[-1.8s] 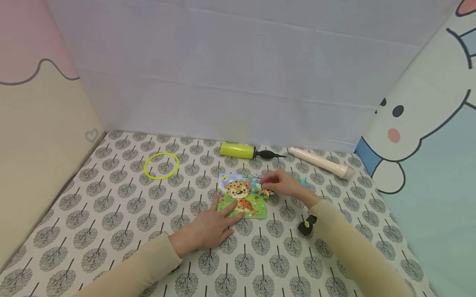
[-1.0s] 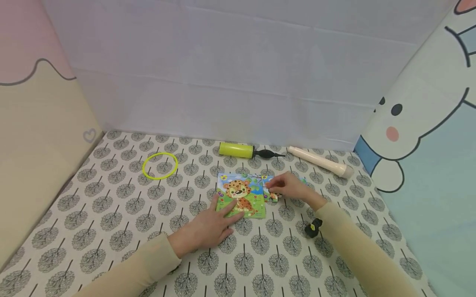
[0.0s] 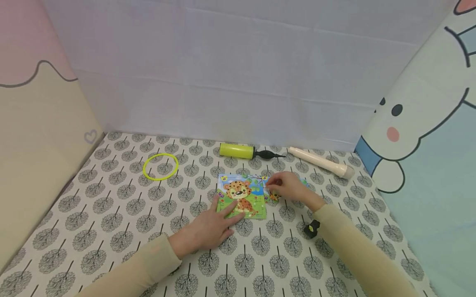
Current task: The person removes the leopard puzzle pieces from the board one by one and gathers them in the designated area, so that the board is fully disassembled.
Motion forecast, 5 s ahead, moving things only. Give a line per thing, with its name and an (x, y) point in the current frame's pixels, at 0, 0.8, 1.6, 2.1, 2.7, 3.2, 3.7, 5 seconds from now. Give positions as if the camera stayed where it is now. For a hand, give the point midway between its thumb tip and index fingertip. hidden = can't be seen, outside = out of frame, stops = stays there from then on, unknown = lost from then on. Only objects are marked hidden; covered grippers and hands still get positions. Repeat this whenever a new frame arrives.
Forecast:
leopard face puzzle piece: (242, 194) (242, 194) (242, 194) (241, 193) (241, 193) (244, 191) (271, 190) (289, 198)
right hand: (266, 187) (243, 188) (240, 191) (240, 189) (241, 184) (247, 182) (271, 182) (287, 191)

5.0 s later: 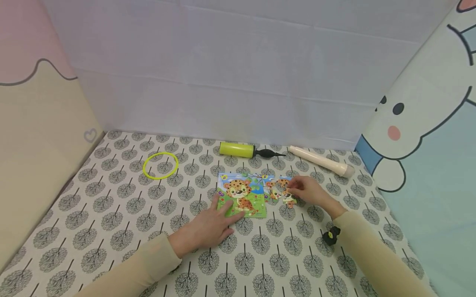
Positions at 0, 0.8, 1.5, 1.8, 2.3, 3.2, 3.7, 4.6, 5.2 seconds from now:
blue and green puzzle piece: (257, 193) (257, 193) (256, 193) (257, 193) (257, 192) (257, 193) (262, 192) (306, 198) (306, 200)
right hand: (287, 190) (272, 187) (247, 192) (247, 194) (247, 193) (248, 188) (259, 185) (300, 191) (300, 193)

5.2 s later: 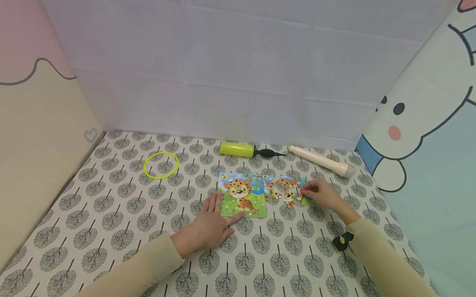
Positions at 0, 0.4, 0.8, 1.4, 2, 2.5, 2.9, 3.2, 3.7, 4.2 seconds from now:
right hand: (300, 193) (292, 189) (269, 187) (237, 188) (228, 195) stops

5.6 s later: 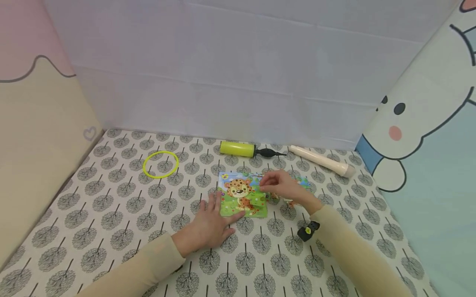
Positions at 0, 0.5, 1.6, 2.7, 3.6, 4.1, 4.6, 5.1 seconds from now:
green grass corner puzzle piece: (257, 200) (274, 209) (274, 213) stops
right hand: (258, 189) (273, 199) (256, 197) (243, 199) (243, 201) (236, 200) stops

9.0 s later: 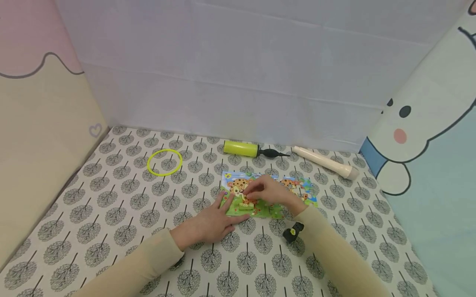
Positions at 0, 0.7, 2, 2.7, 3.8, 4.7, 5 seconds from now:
leopard body puzzle piece: (248, 205) (288, 211) (297, 214) (297, 218) stops
green leopard tail corner puzzle piece: (262, 210) (262, 210) (262, 210) (262, 210) (262, 208) (264, 207) (276, 206)
right hand: (244, 196) (284, 203) (294, 208) (279, 200) (256, 205) (257, 198) (276, 197)

